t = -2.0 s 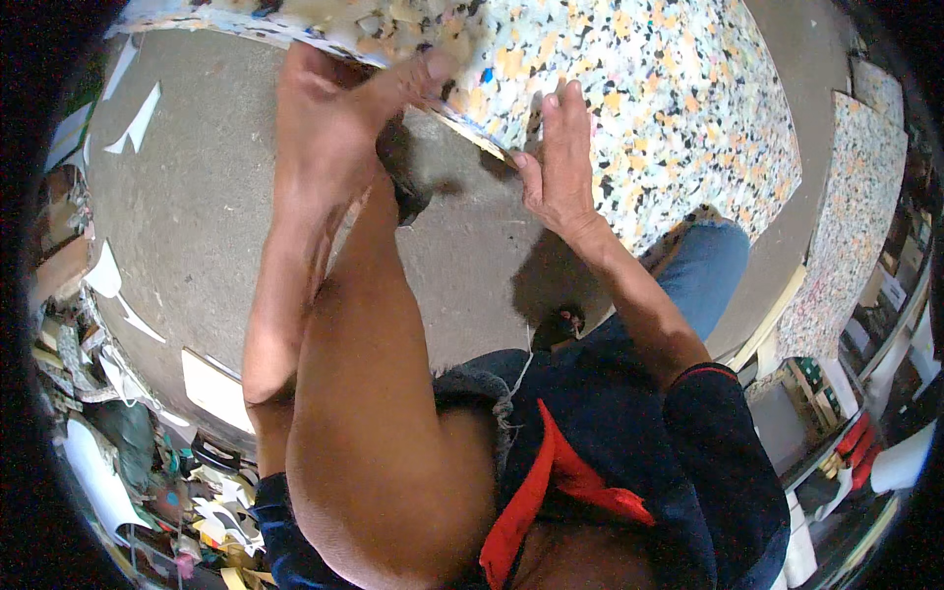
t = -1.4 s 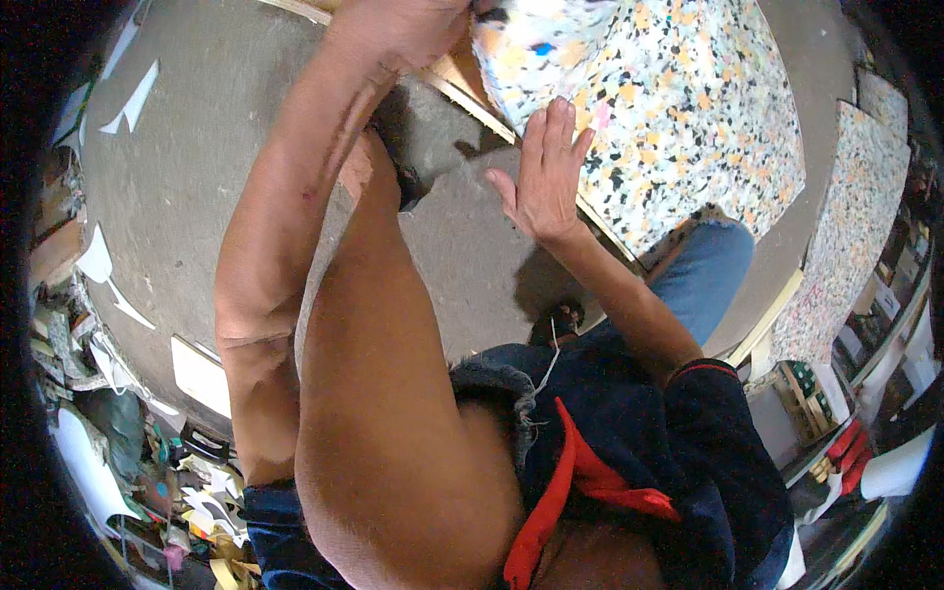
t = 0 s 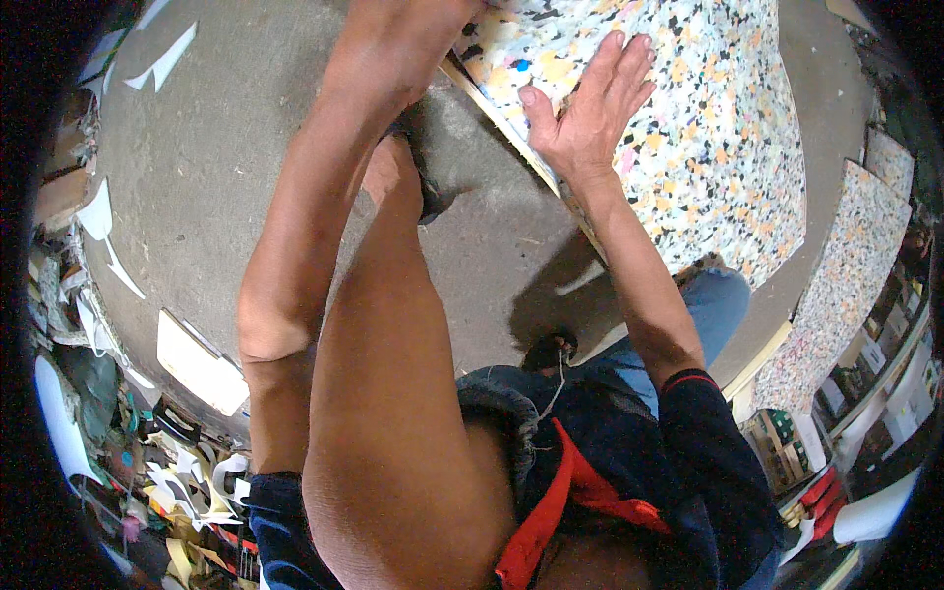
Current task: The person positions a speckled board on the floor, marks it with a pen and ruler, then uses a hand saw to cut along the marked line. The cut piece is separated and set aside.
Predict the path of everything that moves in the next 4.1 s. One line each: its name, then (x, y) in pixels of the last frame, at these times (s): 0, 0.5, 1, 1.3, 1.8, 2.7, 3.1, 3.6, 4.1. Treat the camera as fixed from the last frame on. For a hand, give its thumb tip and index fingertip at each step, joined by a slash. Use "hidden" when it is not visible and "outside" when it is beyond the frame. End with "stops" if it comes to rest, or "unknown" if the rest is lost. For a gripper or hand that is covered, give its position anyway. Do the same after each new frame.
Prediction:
speckled foam-covered board: (656, 103) (644, 68) (640, 64) (638, 56) (644, 45) outside (624, 2) (617, 8) (600, 19)
right hand: (516, 91)/(615, 34) (498, 93)/(593, 20) (479, 64)/outside (481, 66)/outside (436, 28)/outside (444, 26)/outside (444, 27)/outside (436, 42)/outside outside

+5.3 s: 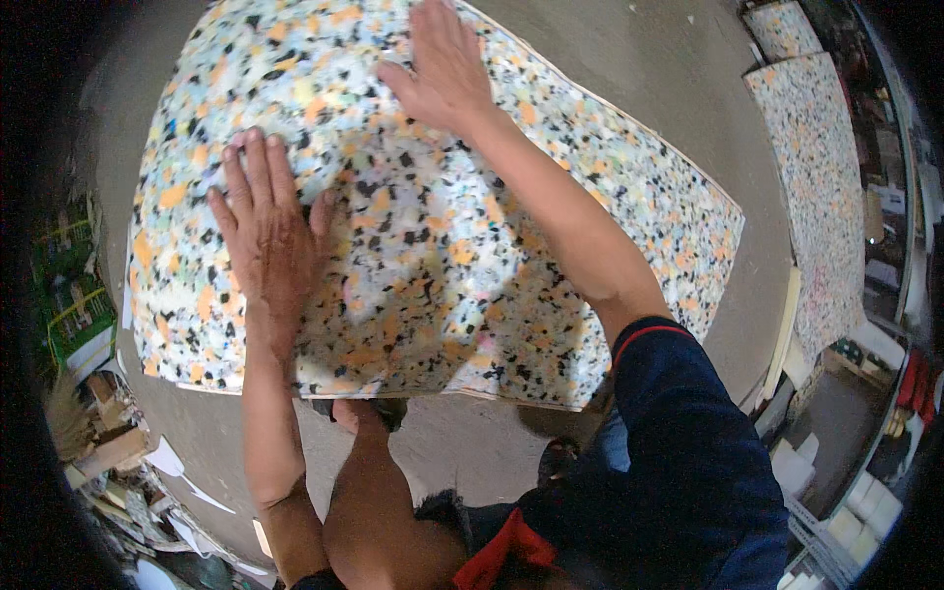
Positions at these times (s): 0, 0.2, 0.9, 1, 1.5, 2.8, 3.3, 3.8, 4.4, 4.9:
left hand: (318, 193)/(271, 140) (370, 174)/(327, 114) (537, 252)/(518, 195) (539, 243)/(520, 187) (558, 207)/(548, 154) (589, 163)/(581, 121) (550, 293)/(535, 238) (530, 322)/(519, 272) (474, 311)/(448, 260) (452, 292)/(429, 249)
right hand: (379, 73)/(419, 4) (481, 107)/(517, 55) (534, 155)/(558, 110) (539, 158)/(564, 115) (576, 198)/(597, 160) (583, 155)/(589, 110) (574, 150)/(595, 105) (574, 146)/(595, 98) (577, 148)/(599, 104) (485, 322)/(495, 282)

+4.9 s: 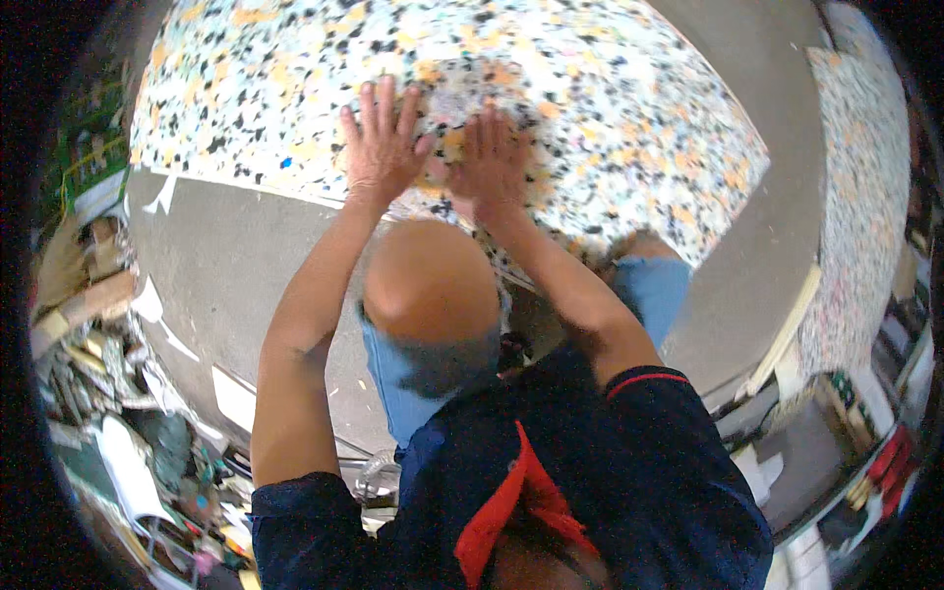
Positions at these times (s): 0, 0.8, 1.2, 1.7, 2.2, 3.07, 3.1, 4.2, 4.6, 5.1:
left hand: (426, 136)/(411, 89) (498, 107)/(493, 63) (490, 104)/(483, 58) (471, 111)/(464, 63) (463, 103)/(462, 54) outside outside outside outside unknown
right hand: (455, 176)/(473, 138) (552, 33)/(591, 4) (583, 49)/(624, 15) (615, 76)/(654, 47) (697, 122)/(740, 130) (716, 147)/(750, 162) (717, 149)/(751, 164) outside outside outside

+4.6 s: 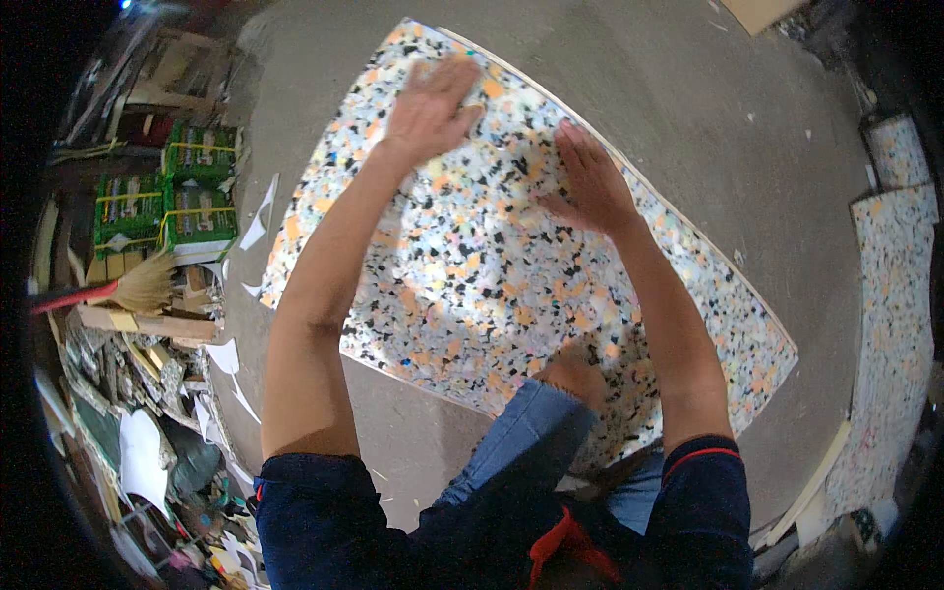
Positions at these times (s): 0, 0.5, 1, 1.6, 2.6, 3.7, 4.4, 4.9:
left hand: (476, 104)/(476, 67) (451, 67)/(423, 33) (462, 76)/(425, 50) (375, 265)/(317, 252) (424, 308)/(364, 297) (635, 294)/(648, 252) (660, 268)/(673, 228) (638, 256)/(640, 212)
right hand: (536, 196)/(562, 132) (532, 198)/(558, 136) (567, 209)/(598, 155) (599, 227)/(634, 187) (587, 242)/(626, 203) (668, 302)/(701, 276) (669, 285)/(702, 250) (726, 334)/(765, 325)

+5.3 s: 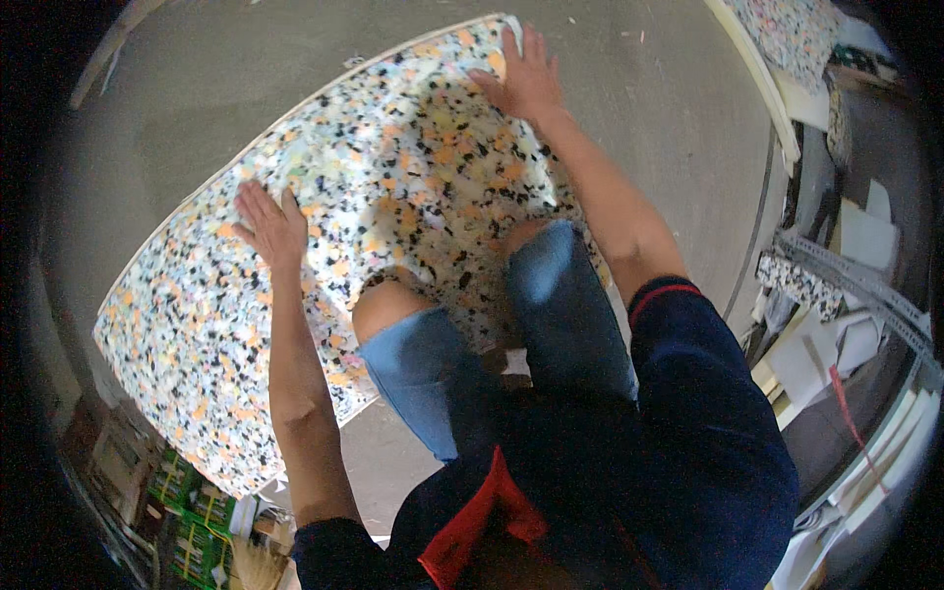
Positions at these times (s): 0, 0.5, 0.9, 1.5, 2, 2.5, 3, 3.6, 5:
speckled foam-covered board: (339, 243) (339, 243) (339, 243) (339, 243) (339, 243) (288, 242) (308, 242) (319, 217) (345, 213)
left hand: (282, 190)/(248, 182) (284, 187)/(247, 176) (339, 330)/(313, 308) (372, 330)/(336, 316) (345, 424)/(350, 419) (280, 444)/(289, 438) (279, 409)/(279, 409) (258, 414)/(263, 400) (420, 353)/(424, 370)
right hand: (467, 73)/(502, 27) (529, 154)/(545, 115) (564, 256)/(572, 219) (553, 223)/(554, 184) (547, 209)/(547, 168) (569, 203)/(571, 159) (554, 190)/(570, 132) (544, 168)/(570, 156) (520, 145)/(535, 111)

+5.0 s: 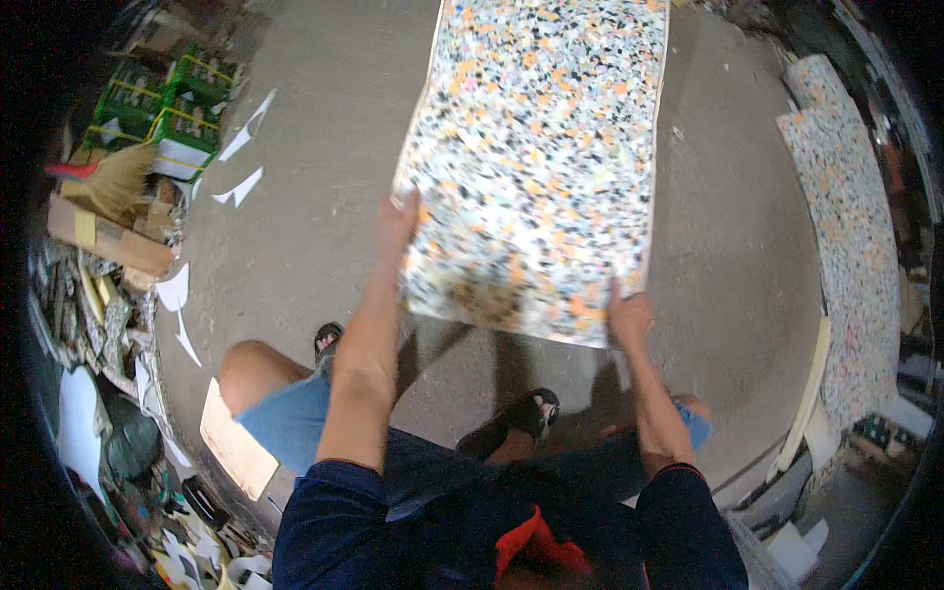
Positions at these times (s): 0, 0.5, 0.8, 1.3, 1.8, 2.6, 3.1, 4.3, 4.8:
speckled foam-covered board: (538, 147) (557, 133) (562, 136) (567, 130) (557, 147) (544, 152) (544, 152) (544, 152) (660, 183)
left hand: (418, 190)/(384, 196) (460, 180)/(442, 159) (460, 195)/(442, 177) (458, 176)/(441, 168) (440, 135)/(444, 105) (515, 101)/(523, 72) (555, 78)/(558, 59) (573, 76)/(561, 78) (677, 240)/(715, 192)
right hand: (611, 285)/(631, 298) (362, 316)/(358, 284) (702, 264)/(718, 249) (744, 260)/(735, 278) (744, 284)/(736, 293) (540, 93)/(575, 75) (545, 102)/(574, 84) outside (452, 510)/(442, 519)

